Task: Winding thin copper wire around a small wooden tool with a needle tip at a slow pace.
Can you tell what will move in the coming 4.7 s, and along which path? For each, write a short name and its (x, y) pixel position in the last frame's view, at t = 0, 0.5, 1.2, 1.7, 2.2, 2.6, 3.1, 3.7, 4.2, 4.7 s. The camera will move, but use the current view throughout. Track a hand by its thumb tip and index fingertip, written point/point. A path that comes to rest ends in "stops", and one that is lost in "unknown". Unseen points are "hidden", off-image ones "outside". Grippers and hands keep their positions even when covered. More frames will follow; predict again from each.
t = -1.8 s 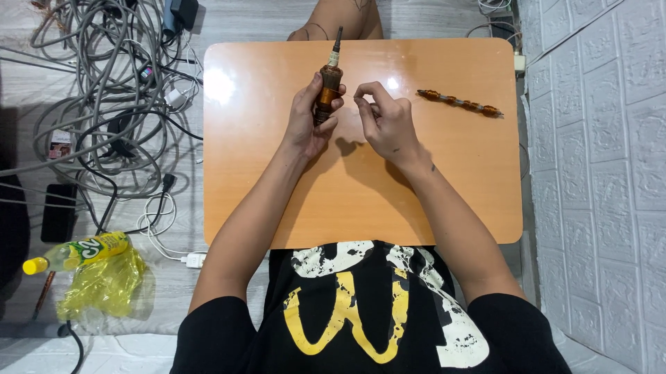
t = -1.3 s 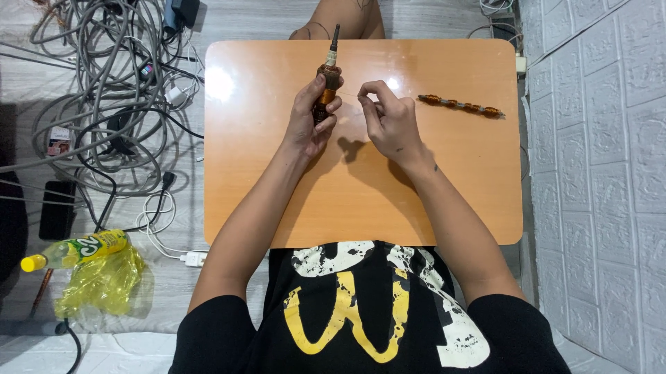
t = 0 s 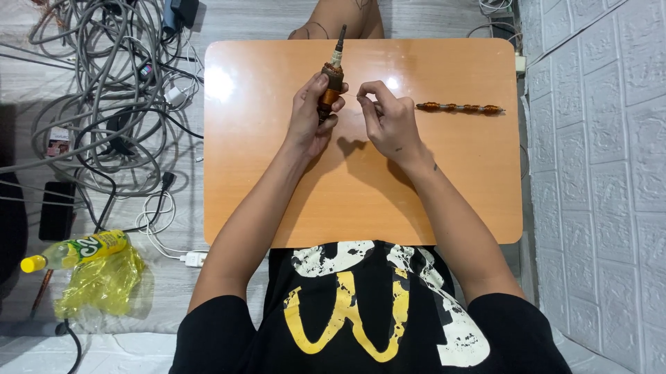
left hand: (322, 75)/(334, 73) (325, 72)/(337, 74) (332, 77)/(346, 75) (329, 76)/(348, 74) (330, 76)/(343, 75) (326, 71)/(343, 78) (326, 75)/(348, 72) (319, 73)/(340, 81) (318, 71)/(347, 71) (325, 74)/(346, 72)

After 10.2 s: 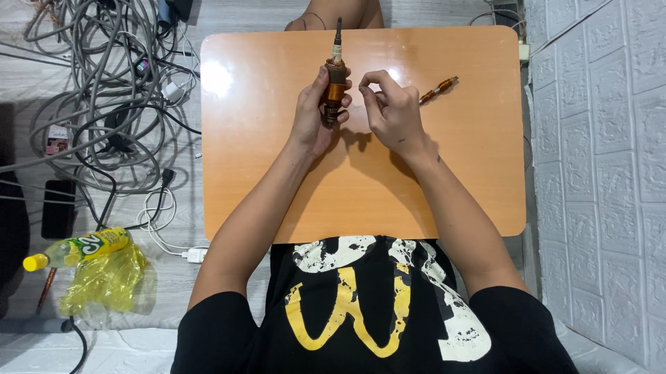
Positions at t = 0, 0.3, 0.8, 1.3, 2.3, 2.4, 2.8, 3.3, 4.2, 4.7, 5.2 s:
left hand: (321, 69)/(347, 68) (322, 69)/(347, 68) (340, 80)/(352, 70) (327, 73)/(354, 67) (325, 66)/(348, 74) (331, 70)/(349, 71) (333, 71)/(343, 72) (329, 68)/(339, 73) (331, 72)/(342, 79) (329, 67)/(345, 76) (333, 67)/(347, 82)

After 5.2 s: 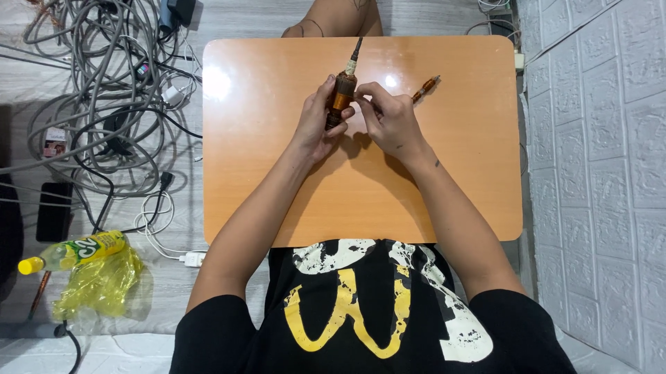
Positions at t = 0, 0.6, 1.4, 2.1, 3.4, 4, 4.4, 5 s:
wooden needle-tip tool with copper coil: (343, 92) (343, 91) (337, 87) (342, 88) (337, 90) (343, 90) (338, 88) (329, 85)
left hand: (333, 76)/(347, 90) (339, 86)/(351, 85) (335, 83)/(343, 80) (333, 81)/(349, 82) (337, 87)/(345, 82) (328, 81)/(350, 82) (325, 77)/(348, 74) (331, 85)/(336, 80)

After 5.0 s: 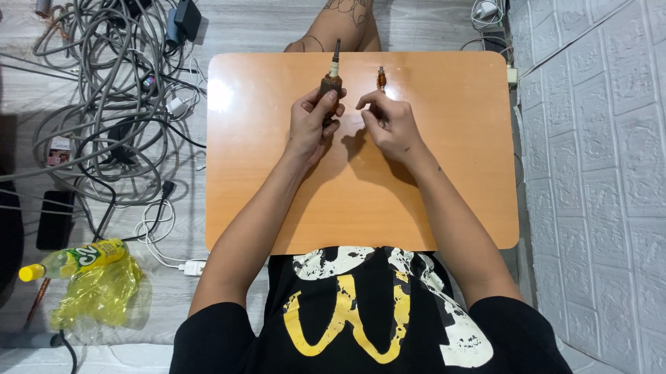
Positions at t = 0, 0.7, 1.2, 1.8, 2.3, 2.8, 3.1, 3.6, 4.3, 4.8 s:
wooden needle-tip tool with copper coil: (330, 93) (282, 72) (176, 53) (204, 66) (335, 86) (337, 95) (336, 96) (334, 94) stops
thin rod spool of copper wire: (382, 90) (380, 112) (425, 109) (450, 106) (457, 108) stops
left hand: (332, 94)/(337, 89) (286, 64)/(289, 66) (179, 42)/(184, 46) (208, 60)/(211, 57) (346, 97)/(342, 77) (328, 90)/(341, 90) (333, 93)/(343, 88) (325, 88)/(334, 85) (325, 97)/(339, 89) (327, 95)/(335, 91)
right hand: (367, 112)/(359, 106) (379, 112)/(380, 108) (423, 113)/(422, 107) (451, 105)/(447, 103) (355, 106)/(355, 100) (357, 106)/(355, 106) (357, 107)/(357, 106) (362, 108)/(361, 109) (358, 110)/(357, 109) (357, 111)/(356, 110)

